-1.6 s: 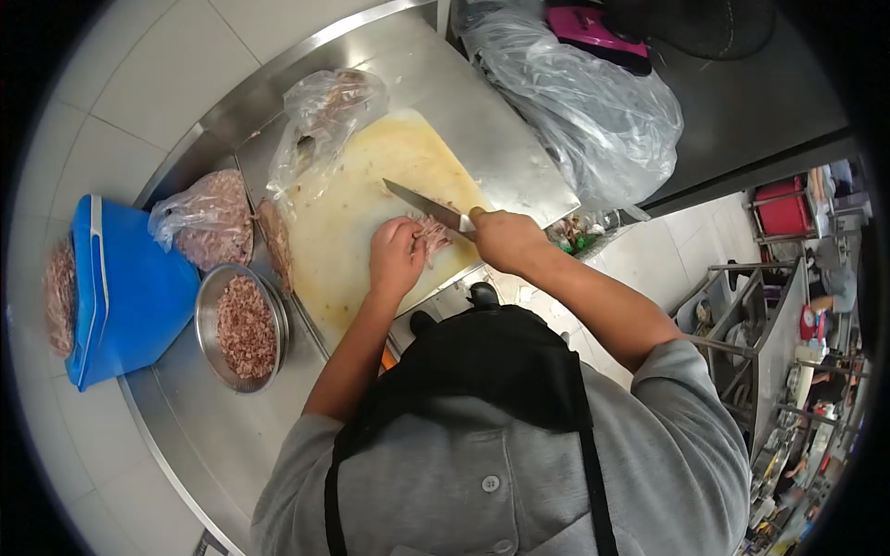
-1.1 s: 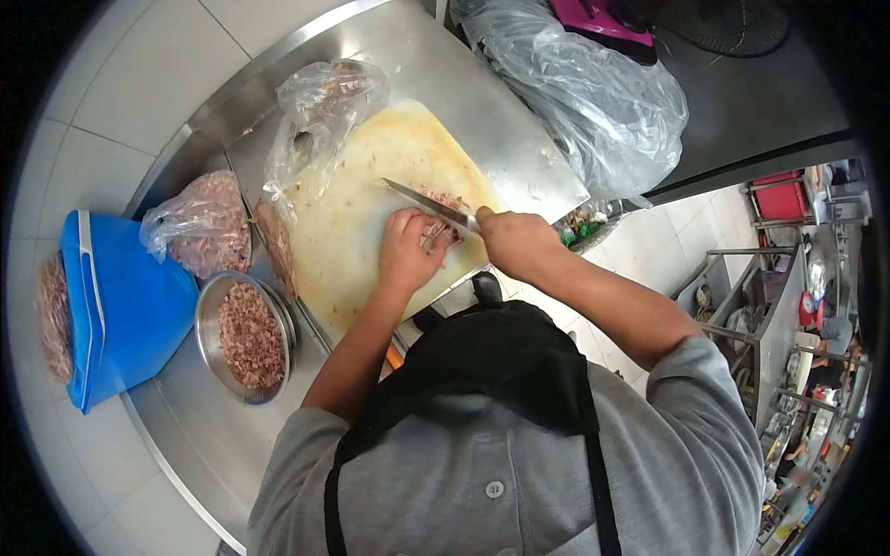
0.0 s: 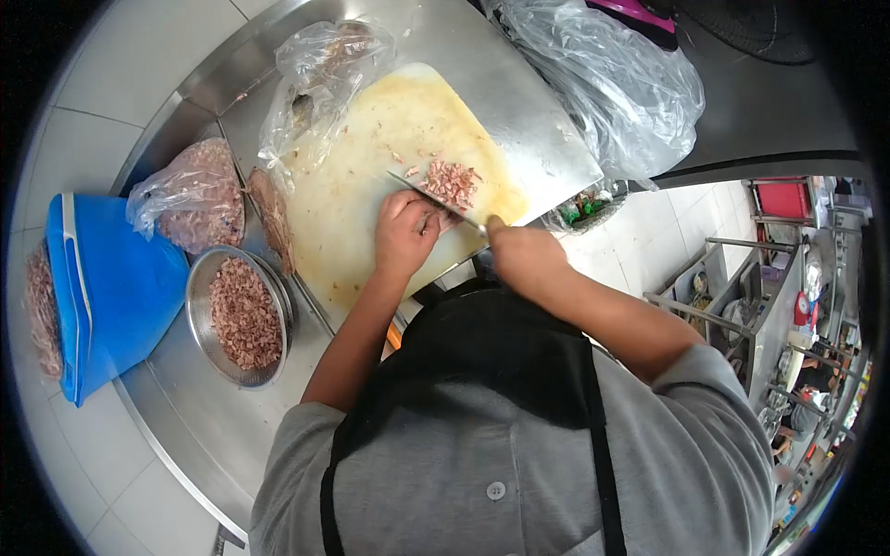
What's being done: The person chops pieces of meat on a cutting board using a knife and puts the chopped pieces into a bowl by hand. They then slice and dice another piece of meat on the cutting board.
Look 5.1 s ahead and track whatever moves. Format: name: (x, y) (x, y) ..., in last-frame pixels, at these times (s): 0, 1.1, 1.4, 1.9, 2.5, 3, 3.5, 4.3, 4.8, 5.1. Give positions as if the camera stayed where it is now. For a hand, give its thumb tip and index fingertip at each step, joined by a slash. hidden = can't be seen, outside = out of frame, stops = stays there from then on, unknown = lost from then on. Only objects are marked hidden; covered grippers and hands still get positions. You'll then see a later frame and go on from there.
large kitchen knife: (445, 204) (441, 219) (447, 223) (426, 219) (432, 225) (430, 237) (400, 227) (402, 237) (410, 258) (409, 261)
pile of chopped meat: (446, 192) (443, 192) (444, 191) (441, 194) (440, 194) (436, 200) (437, 198) (435, 200) stops
left hand: (433, 218)/(429, 208) (425, 224)/(418, 214) (423, 225)/(416, 217) (425, 235)/(414, 221) (423, 241)/(419, 234) (416, 247)/(413, 236) (413, 246)/(408, 239) (404, 262)/(403, 255) (391, 269)/(392, 259) (389, 272)/(389, 265)
right hand: (507, 243)/(503, 233) (503, 257)/(498, 245) (506, 258)/(501, 244) (492, 257)/(488, 243) (499, 262)/(494, 248) (498, 273)/(492, 259) (471, 261)/(466, 250) (469, 269)/(465, 254) (476, 283)/(471, 273) (474, 283)/(471, 273)

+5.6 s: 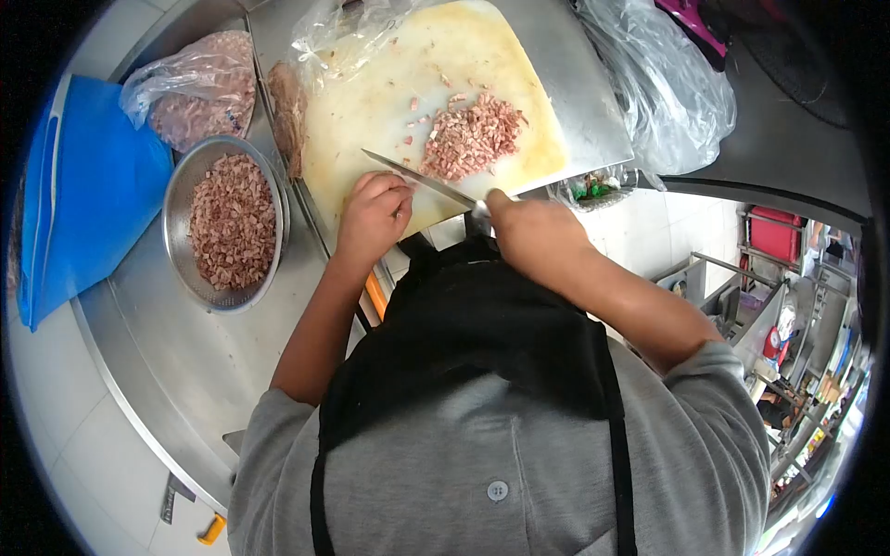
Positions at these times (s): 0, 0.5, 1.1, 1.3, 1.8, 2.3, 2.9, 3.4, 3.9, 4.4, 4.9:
large kitchen knife: (430, 182) (419, 192) (576, 169) (562, 177) (498, 211) (311, 240) (538, 126) (420, 175) (386, 138) (538, 114) (520, 80)
pile of chopped meat: (470, 136) (470, 136) (470, 136) (470, 132) (445, 130) (199, 215) (227, 219) stops
long piece of cooked meat: (288, 117) (288, 117) (288, 117) (288, 117) (288, 117) (288, 117) (288, 117) (288, 117) (288, 117) (289, 98) (396, 111)
left hand: (407, 197)/(409, 192) (404, 205)/(408, 200) (413, 201)/(359, 165) (477, 168)/(418, 127) (452, 138)/(428, 116) (193, 210)/(171, 212) (415, 98)/(384, 76) (376, 135)/(362, 120) (191, 198)/(183, 195) (304, 128)/(276, 109) (365, 118)/(324, 107)
right hand: (508, 223)/(501, 213) (492, 235)/(493, 224) (582, 198)/(584, 202) (570, 204)/(569, 205) (498, 226)/(498, 215) (374, 240)/(371, 210) (535, 154)/(535, 159) (430, 210)/(432, 204) (432, 171)/(432, 155) (554, 155)/(553, 153) (549, 126)/(556, 109)

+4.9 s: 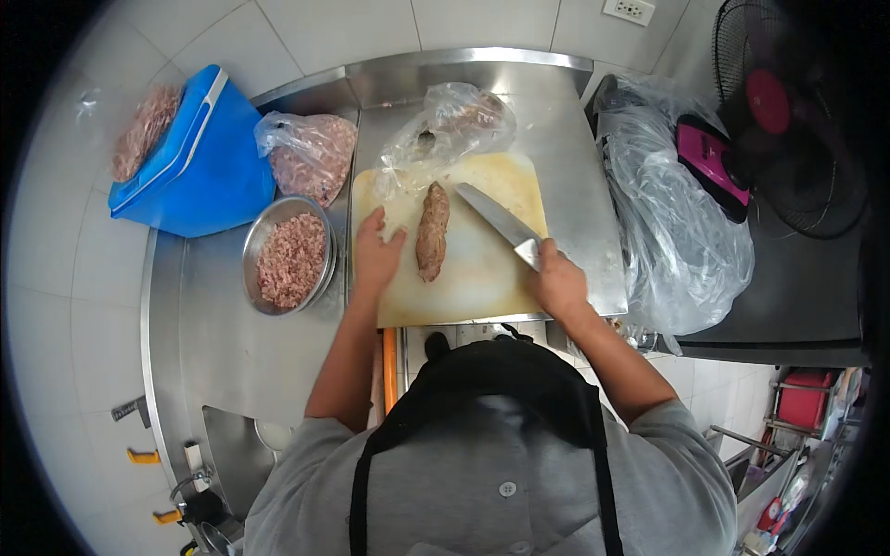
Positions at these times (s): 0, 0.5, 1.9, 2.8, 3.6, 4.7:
large kitchen knife: (505, 227) (490, 236) (490, 236) (487, 225) (513, 199) (517, 235)
long piece of cooked meat: (432, 231) (432, 231) (432, 231) (432, 231) (424, 226) (457, 230)
left hand: (401, 229)/(380, 211) (294, 237)/(285, 222) (325, 259)/(320, 242) (382, 256)/(376, 237) (412, 248)/(427, 238) (444, 260)/(439, 237)
right hand: (534, 269)/(544, 255) (704, 89)/(700, 66) (589, 185)/(589, 171) (503, 278)/(494, 252) (533, 225)/(545, 222) (539, 256)/(545, 266)

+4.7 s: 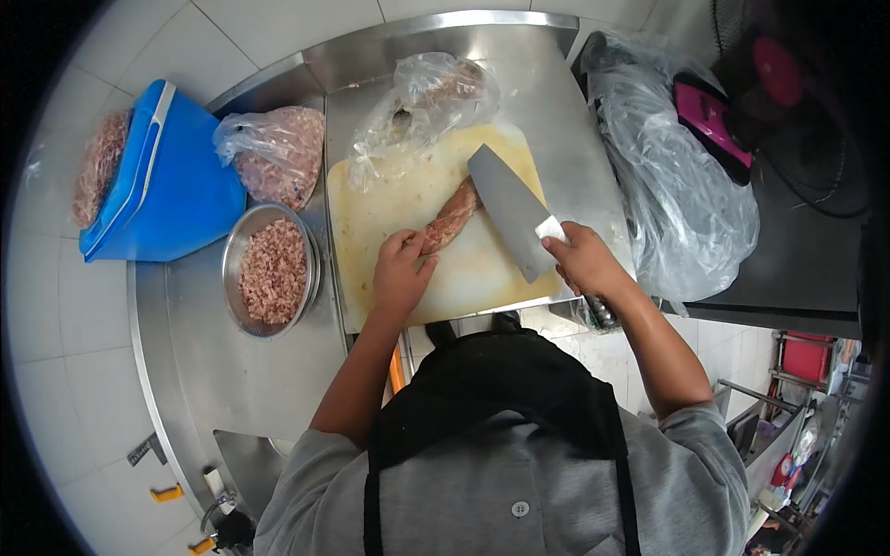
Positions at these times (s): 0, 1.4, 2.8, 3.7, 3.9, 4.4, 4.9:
large kitchen knife: (519, 218) (468, 240) (449, 259) (447, 223) (458, 245) (446, 245) (447, 257)
long piece of cooked meat: (451, 218) (457, 193) (468, 196) (474, 187) (471, 195) stops
pink meat slice: hidden hidden hidden (421, 219) (421, 218) (423, 225) (387, 229)
left hand: (439, 251)/(431, 226) (406, 233)/(405, 227) (378, 225)/(370, 215) (414, 228)/(413, 221) (414, 228)/(412, 224) (418, 238)/(416, 234) (386, 216)/(382, 210)
right hand: (547, 241)/(552, 250) (495, 255)/(512, 260) (491, 283)/(497, 277) (475, 246)/(483, 243) (487, 264)/(494, 259) (467, 265)/(477, 259) (489, 290)/(494, 281)

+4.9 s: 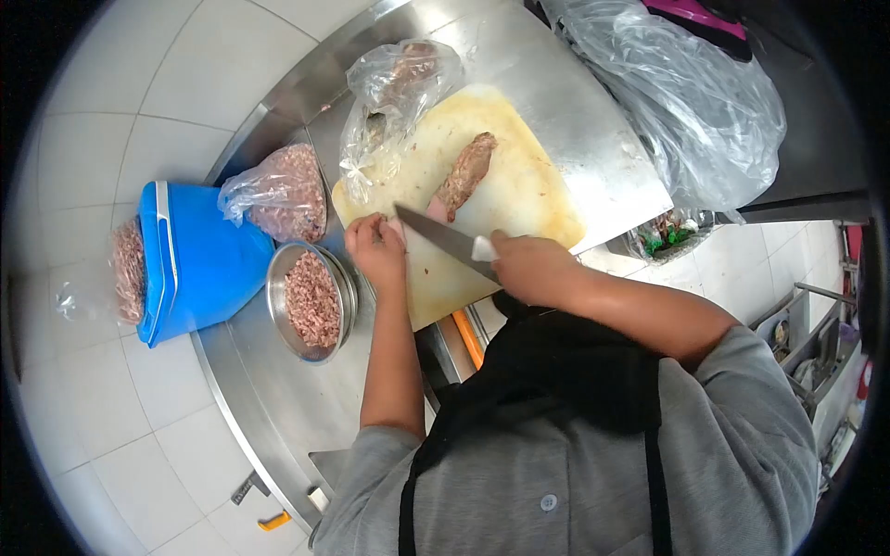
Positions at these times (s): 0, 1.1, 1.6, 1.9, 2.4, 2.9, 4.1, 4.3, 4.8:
large kitchen knife: (452, 242) (488, 213) (463, 199) (487, 219) (481, 220) (438, 223) (504, 205) (480, 192) (486, 213)
long piece of cooked meat: (463, 177) (472, 161) (473, 161) (473, 162) (476, 164) (468, 180) (477, 167) stops
pink meat slice: hidden hidden (437, 201) (440, 203) (446, 203) hidden (366, 232) stops
left hand: (388, 222)/(383, 217) (477, 242)/(435, 199) (473, 245)/(435, 201) (478, 248)/(438, 207) (489, 256)/(440, 209) (447, 245)/(414, 217) (449, 211)/(441, 202) (445, 215)/(440, 204) (443, 216)/(438, 211)
right hand: (500, 262)/(506, 251) (516, 222)/(520, 210) (492, 216)/(502, 213) (516, 230)/(521, 219) (507, 231)/(509, 217) (486, 260)/(489, 246) (538, 225)/(549, 215) (511, 209)/(523, 201) (514, 231)/(521, 219)

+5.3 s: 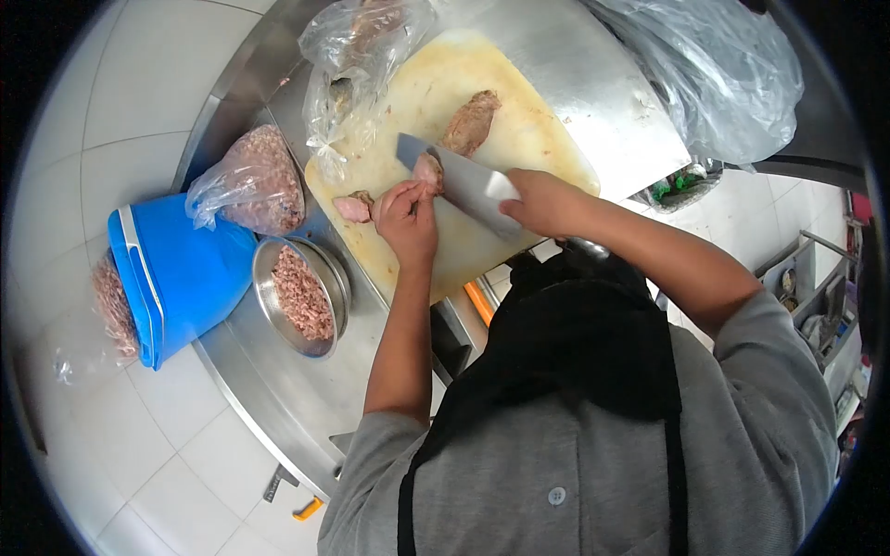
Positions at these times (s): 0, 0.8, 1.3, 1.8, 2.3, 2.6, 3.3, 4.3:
large kitchen knife: (471, 186) (500, 172) (449, 136) (466, 161) (464, 179) (414, 162) (504, 151) (496, 135)
long piece of cooked meat: (469, 126) (469, 126) (472, 114) (475, 123) (471, 130) (471, 130) (460, 142) (455, 132)
pink meat slice: (428, 172) (355, 210) stops
pink meat slice: hidden hidden hidden (431, 164) (429, 161) (412, 168) (328, 175) (328, 175)
left hand: (429, 188)/(424, 186) (406, 187)/(391, 175) (439, 175)/(432, 165) (432, 179)/(425, 172) (427, 185)/(424, 180) (424, 181)/(408, 171) (445, 169)/(440, 161) (447, 157)/(441, 150)
right hand: (502, 206)/(510, 190) (549, 207)/(562, 190) (493, 162)/(502, 150) (504, 186)/(507, 167) (499, 203)/(506, 185) (474, 205)/(478, 187) (550, 184)/(563, 175) (541, 151)/(551, 137)

